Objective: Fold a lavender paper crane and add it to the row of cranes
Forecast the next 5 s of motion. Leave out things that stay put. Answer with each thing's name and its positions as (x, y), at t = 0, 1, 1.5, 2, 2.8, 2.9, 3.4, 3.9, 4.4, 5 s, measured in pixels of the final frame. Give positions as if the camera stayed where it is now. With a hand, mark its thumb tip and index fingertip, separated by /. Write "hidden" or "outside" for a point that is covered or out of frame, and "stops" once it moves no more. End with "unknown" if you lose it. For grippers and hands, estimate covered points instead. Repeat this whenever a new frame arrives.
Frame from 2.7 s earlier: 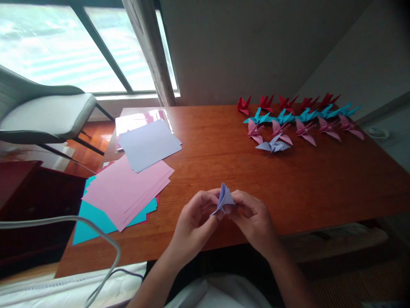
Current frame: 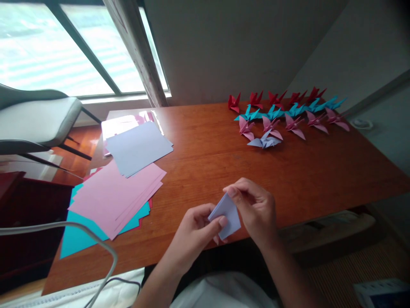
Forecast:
folded lavender paper: (226, 215) (218, 195) (221, 198) (221, 196) (220, 191) (219, 191) (214, 193) (217, 196) (218, 199) (227, 202)
left hand: (231, 218)/(229, 227) (222, 206)/(229, 218) (219, 206)/(220, 215) (220, 206)/(222, 210) (220, 206)/(222, 207) (219, 205)/(222, 207) (207, 195)/(215, 196) (218, 198)/(221, 200) (221, 200)/(221, 199) (236, 211)/(234, 214)
right hand: (227, 189)/(224, 199) (221, 198)/(219, 199) (222, 206)/(223, 213) (224, 201)/(225, 209) (227, 193)/(228, 191) (225, 196)/(226, 198) (225, 204)/(217, 209) (224, 195)/(223, 190) (223, 198)/(222, 197) (227, 193)/(227, 204)

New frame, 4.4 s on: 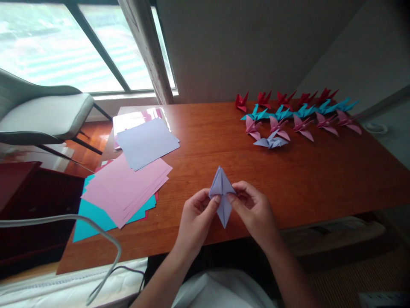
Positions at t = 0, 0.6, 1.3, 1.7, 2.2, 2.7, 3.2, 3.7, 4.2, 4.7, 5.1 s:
folded lavender paper: (222, 195) (232, 199) (232, 198) (228, 195) (216, 184) (218, 196) (220, 195) (219, 194) (220, 192) (211, 190) (214, 189)
left hand: (225, 196)/(225, 196) (240, 207)/(238, 211) (232, 205)/(232, 212) (218, 203)/(216, 184) (222, 201)/(224, 191) (220, 197)/(222, 193) (217, 197)/(224, 196) (224, 201)/(226, 192) (225, 200)/(227, 195) (212, 197)/(214, 191) (213, 194)/(215, 196)
right hand: (227, 194)/(226, 194) (231, 189)/(231, 201) (233, 186)/(236, 204) (234, 185)/(236, 204) (227, 196)/(222, 200) (226, 195)/(223, 194) (228, 194)/(226, 192) (230, 191)/(226, 178) (226, 197)/(222, 190) (222, 214)/(210, 211) (216, 238)/(213, 215)

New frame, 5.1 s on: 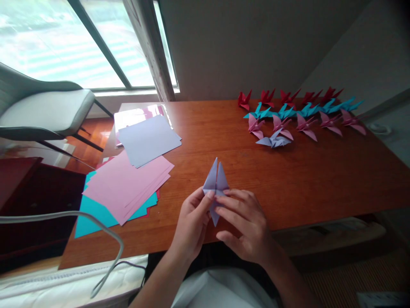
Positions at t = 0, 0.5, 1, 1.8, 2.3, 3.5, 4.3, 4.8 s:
folded lavender paper: (216, 187) (218, 191) (219, 190) (222, 187) (221, 186) (265, 176) (230, 195) (234, 195)
left hand: (216, 192)/(218, 194) (218, 193)/(219, 201) (219, 192)/(223, 195) (227, 199)/(224, 194) (222, 196)/(220, 199) (215, 197)/(217, 208) (232, 207)/(233, 214) (230, 203)/(230, 216)
right hand: (218, 236)/(215, 213) (225, 193)/(222, 189) (226, 191)/(223, 192) (225, 194)/(223, 195) (229, 194)/(229, 200) (267, 164)/(266, 173) (232, 182)/(231, 190) (243, 175)/(240, 174)

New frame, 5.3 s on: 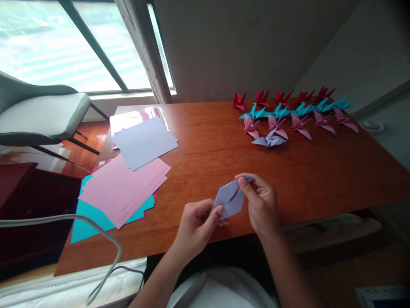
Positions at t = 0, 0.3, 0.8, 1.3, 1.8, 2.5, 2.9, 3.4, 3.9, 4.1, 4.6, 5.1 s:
folded lavender paper: (229, 198) (224, 208) (225, 212) (215, 185) (217, 198) (217, 196) (219, 189) (223, 185) (214, 166) (216, 163) (214, 165) (209, 170)
left hand: (226, 209)/(225, 223) (225, 213)/(225, 225) (226, 206)/(223, 224) (217, 199)/(220, 208) (217, 203)/(217, 211) (212, 198)/(216, 210) (222, 200)/(220, 203) (217, 183)/(223, 179) (207, 163)/(213, 153) (210, 164)/(215, 157) (212, 175)/(213, 172) (204, 184)/(210, 179)
right hand: (240, 178)/(236, 179) (232, 183)/(229, 183) (231, 187)/(229, 187) (220, 198)/(222, 206) (220, 204)/(224, 217) (229, 195)/(233, 212) (228, 197)/(230, 183) (234, 194)/(224, 193) (223, 175)/(214, 172) (221, 171)/(215, 170) (220, 174)/(213, 176) (219, 180)/(209, 179)

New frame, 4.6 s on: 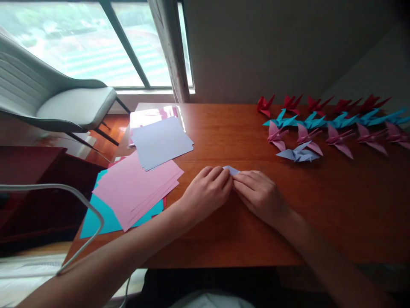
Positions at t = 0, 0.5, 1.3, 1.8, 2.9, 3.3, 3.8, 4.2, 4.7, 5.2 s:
folded lavender paper: (231, 175) (224, 180) (226, 178) (225, 177) (225, 178) (226, 179) (228, 179) (226, 180) (226, 178) (229, 179)
left hand: (227, 186)/(228, 182) (217, 195)/(224, 190) (218, 192)/(221, 190) (220, 189)/(223, 189) (220, 181)/(222, 186) (221, 182)/(222, 185) (220, 182)/(223, 183) (217, 183)/(223, 185) (216, 189)/(223, 187) (218, 190)/(226, 184)
right hand: (237, 187)/(229, 187) (236, 193)/(224, 191) (232, 192)/(226, 190) (231, 188)/(227, 190) (232, 183)/(229, 185) (231, 183)/(229, 185) (242, 185)/(231, 184) (236, 183)/(229, 183) (237, 182)/(231, 182) (239, 179)/(238, 177)

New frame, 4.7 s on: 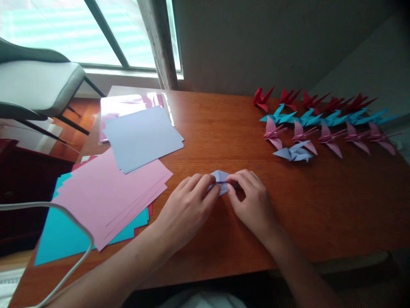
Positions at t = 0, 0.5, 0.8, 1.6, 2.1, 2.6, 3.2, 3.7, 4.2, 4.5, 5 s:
folded lavender paper: (221, 181) (224, 182) (226, 182) (225, 178) (230, 190) (231, 186) (225, 204) (209, 202) (214, 203) stops
left hand: (210, 195)/(218, 191) (213, 195)/(221, 187) (215, 196)/(222, 188) (215, 188)/(219, 179) (232, 207)/(235, 202) (218, 193)/(224, 192) (213, 193)/(228, 192) (195, 194)/(211, 186) (201, 219)/(212, 212) stops
right hand: (233, 185)/(226, 186) (235, 182)/(235, 179) (237, 182)/(237, 181) (238, 188)/(237, 178) (238, 181)/(233, 180) (237, 185)/(237, 184) (243, 210)/(234, 213) (212, 216)/(209, 220) (222, 217)/(216, 215) stops

